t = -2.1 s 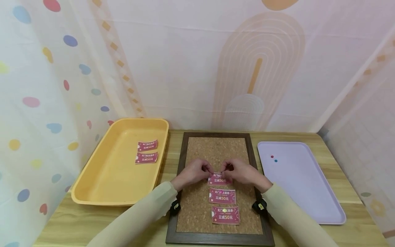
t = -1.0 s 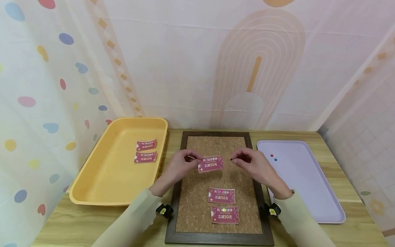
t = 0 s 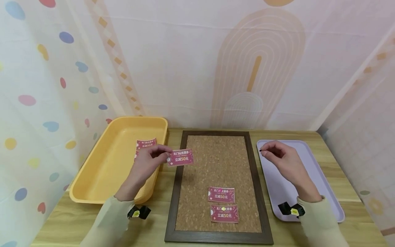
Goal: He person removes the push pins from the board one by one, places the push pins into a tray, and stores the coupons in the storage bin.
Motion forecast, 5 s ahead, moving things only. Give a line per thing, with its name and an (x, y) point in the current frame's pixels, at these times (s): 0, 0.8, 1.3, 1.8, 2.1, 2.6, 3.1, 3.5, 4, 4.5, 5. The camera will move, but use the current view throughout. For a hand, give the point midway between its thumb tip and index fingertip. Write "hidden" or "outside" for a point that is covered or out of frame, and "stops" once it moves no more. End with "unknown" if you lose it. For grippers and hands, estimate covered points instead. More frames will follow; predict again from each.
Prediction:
pink coupon: (180, 158) (144, 156) (136, 159) (140, 163) (142, 165) (142, 167) (142, 171) stops
black push pin: (260, 150) (275, 153) (276, 157) (277, 160) stops
left hand: (162, 153) (128, 151) (122, 153) (126, 157) (129, 158) (128, 162) (125, 160) (131, 154) (147, 157) (165, 167) (183, 174)
right hand: (251, 151) (265, 154) (267, 157) (267, 159) (267, 162) (266, 163) (265, 163) (266, 159) (264, 158) (257, 160) (243, 164)

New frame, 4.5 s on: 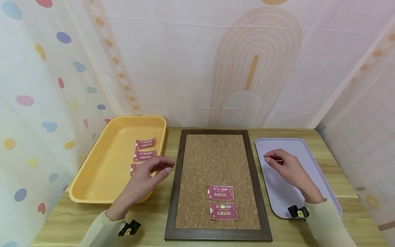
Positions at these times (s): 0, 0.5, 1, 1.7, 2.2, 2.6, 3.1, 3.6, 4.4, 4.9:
left hand: (165, 166) (182, 172) (192, 179) (197, 180) (200, 183) (204, 185) stops
right hand: (255, 158) (242, 162) (228, 167) (217, 178) (212, 183) (211, 186) stops

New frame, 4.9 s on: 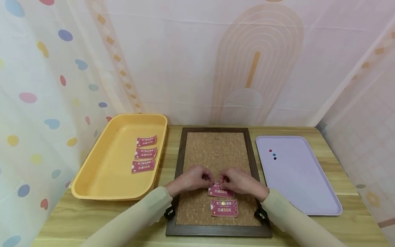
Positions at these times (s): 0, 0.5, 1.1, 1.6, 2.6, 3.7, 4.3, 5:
pink coupon: (221, 190) (221, 190) (221, 190) (218, 190) (205, 182) (163, 161) (147, 164) (139, 170)
pink push pin: (220, 185) (221, 185) (222, 185) (225, 180) (240, 168) (270, 159) (277, 160) (277, 166)
left hand: (203, 184) (203, 184) (203, 184) (202, 183) (187, 178) (144, 158) (130, 158) (122, 164)
right hand: (212, 184) (212, 185) (213, 183) (216, 179) (232, 169) (260, 159) (268, 159) (267, 164)

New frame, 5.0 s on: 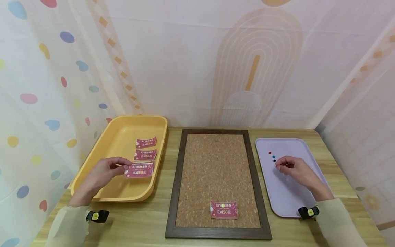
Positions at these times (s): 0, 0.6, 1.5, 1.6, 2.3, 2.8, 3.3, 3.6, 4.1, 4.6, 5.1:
left hand: (122, 165) (123, 170) (121, 172) (121, 172) (123, 160) (139, 162) (157, 173) (167, 179) (183, 190) (198, 198) (205, 200)
right hand: (266, 165) (264, 169) (263, 170) (263, 170) (258, 164) (253, 165) (243, 171) (238, 175) (225, 187) (217, 196) (214, 203)

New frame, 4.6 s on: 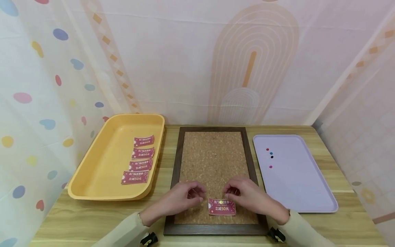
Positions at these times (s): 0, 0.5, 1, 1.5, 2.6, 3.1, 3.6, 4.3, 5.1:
pink coupon: (222, 207) (222, 207) (222, 207) (222, 207) (222, 207) (222, 207) (222, 208) (221, 205) (207, 188)
yellow push pin: (221, 202) (221, 202) (221, 203) (221, 203) (220, 203) (221, 202) (221, 202) (226, 196) (246, 182)
left hand: (196, 196) (203, 197) (203, 202) (203, 203) (203, 203) (204, 203) (204, 203) (203, 200) (188, 184)
right hand: (215, 194) (212, 201) (213, 202) (214, 202) (214, 202) (213, 202) (214, 202) (218, 195) (236, 182)

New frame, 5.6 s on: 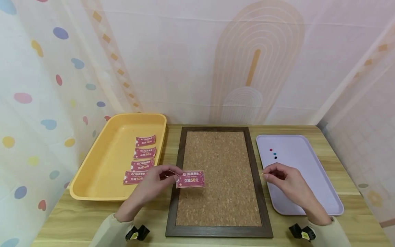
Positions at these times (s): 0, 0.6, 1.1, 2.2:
pink coupon: (190, 179) (158, 169) (139, 167) (135, 181)
yellow push pin: (264, 173) (279, 167) (285, 166) (283, 171)
left hand: (171, 175) (139, 164) (120, 162) (119, 175)
right hand: (254, 174) (270, 167) (275, 166) (274, 171)

